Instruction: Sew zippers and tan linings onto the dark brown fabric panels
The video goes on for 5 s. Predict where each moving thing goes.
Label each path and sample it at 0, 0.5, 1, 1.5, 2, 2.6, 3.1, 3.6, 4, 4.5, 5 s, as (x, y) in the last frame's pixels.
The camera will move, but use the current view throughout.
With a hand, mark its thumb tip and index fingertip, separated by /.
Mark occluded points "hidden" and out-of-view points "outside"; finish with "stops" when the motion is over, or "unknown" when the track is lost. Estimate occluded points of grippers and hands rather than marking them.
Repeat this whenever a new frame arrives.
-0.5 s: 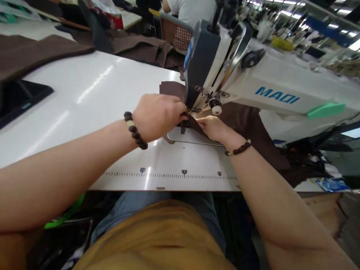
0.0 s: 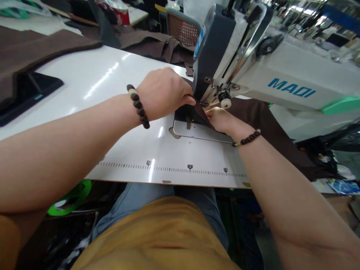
dark brown fabric panel with zipper: (250, 124) (235, 131) (231, 132) (231, 130) stops
right hand: (200, 117)/(202, 124) (199, 125)/(193, 118) stops

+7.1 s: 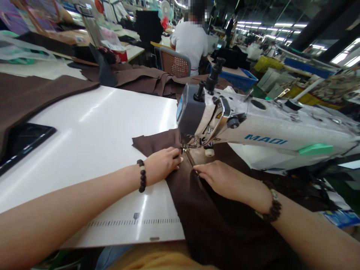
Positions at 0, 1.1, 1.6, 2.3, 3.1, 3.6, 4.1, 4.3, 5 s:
dark brown fabric panel with zipper: (209, 201) (189, 194) (194, 204) (190, 212) (215, 244) (209, 219) (212, 197) (212, 199) (198, 211)
left hand: (179, 165)/(182, 160) (179, 173)/(185, 157) (172, 216)/(177, 203) (162, 236)/(172, 222) outside (172, 243)/(175, 224) (184, 253)/(186, 245) (183, 251)/(176, 256) (158, 263)/(155, 265)
right hand: (200, 175)/(191, 170) (187, 172)/(186, 160) (197, 174)/(187, 172) (192, 217)/(188, 202) outside/(191, 238) (221, 268)/(209, 234) (224, 252)/(215, 236) (224, 253)/(215, 238) outside/(182, 253)

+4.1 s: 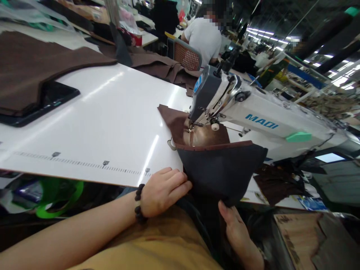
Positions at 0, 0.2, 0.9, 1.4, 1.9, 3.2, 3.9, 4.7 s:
dark brown fabric panel with zipper: (211, 161) (211, 162) (200, 164) (187, 186) (188, 185) (188, 167) (186, 162) (191, 157)
left hand: (189, 185)/(189, 187) (188, 186)/(180, 195) (172, 184)/(166, 192) (174, 193)/(186, 167) (181, 181)/(186, 172) (180, 172)/(189, 143) (184, 156)/(189, 141) (181, 173)/(189, 164)
right hand: (215, 201)/(207, 197) (216, 199)/(207, 197) (197, 224)/(184, 193) (187, 211)/(180, 193) (196, 165)/(192, 151) (192, 149)/(191, 139) (193, 137)/(190, 130) (194, 161)/(191, 147)

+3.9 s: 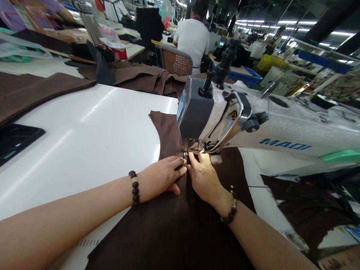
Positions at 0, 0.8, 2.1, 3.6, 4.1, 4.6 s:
dark brown fabric panel with zipper: (186, 202) (191, 196) (190, 178) (191, 154) stops
left hand: (182, 193)/(187, 169) (180, 226)/(189, 208) (186, 207)/(189, 183) (184, 172)/(188, 161) stops
right hand: (191, 164)/(187, 154) (196, 200)/(190, 180) (194, 181)/(189, 169) (192, 157)/(191, 161) stops

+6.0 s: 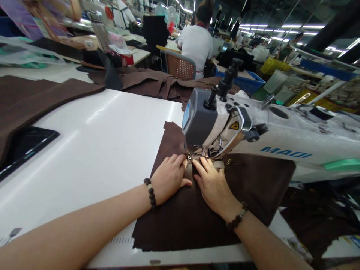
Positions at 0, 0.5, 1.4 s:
left hand: (190, 185)/(186, 162) (191, 181)/(186, 161) (189, 176)/(186, 158)
right hand: (198, 175)/(193, 161) (197, 172)/(193, 160) (227, 168)/(234, 155)

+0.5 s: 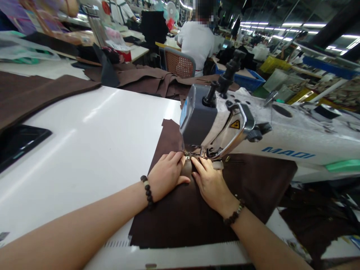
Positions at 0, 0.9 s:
right hand: (195, 172)/(191, 159) (226, 168)/(232, 155)

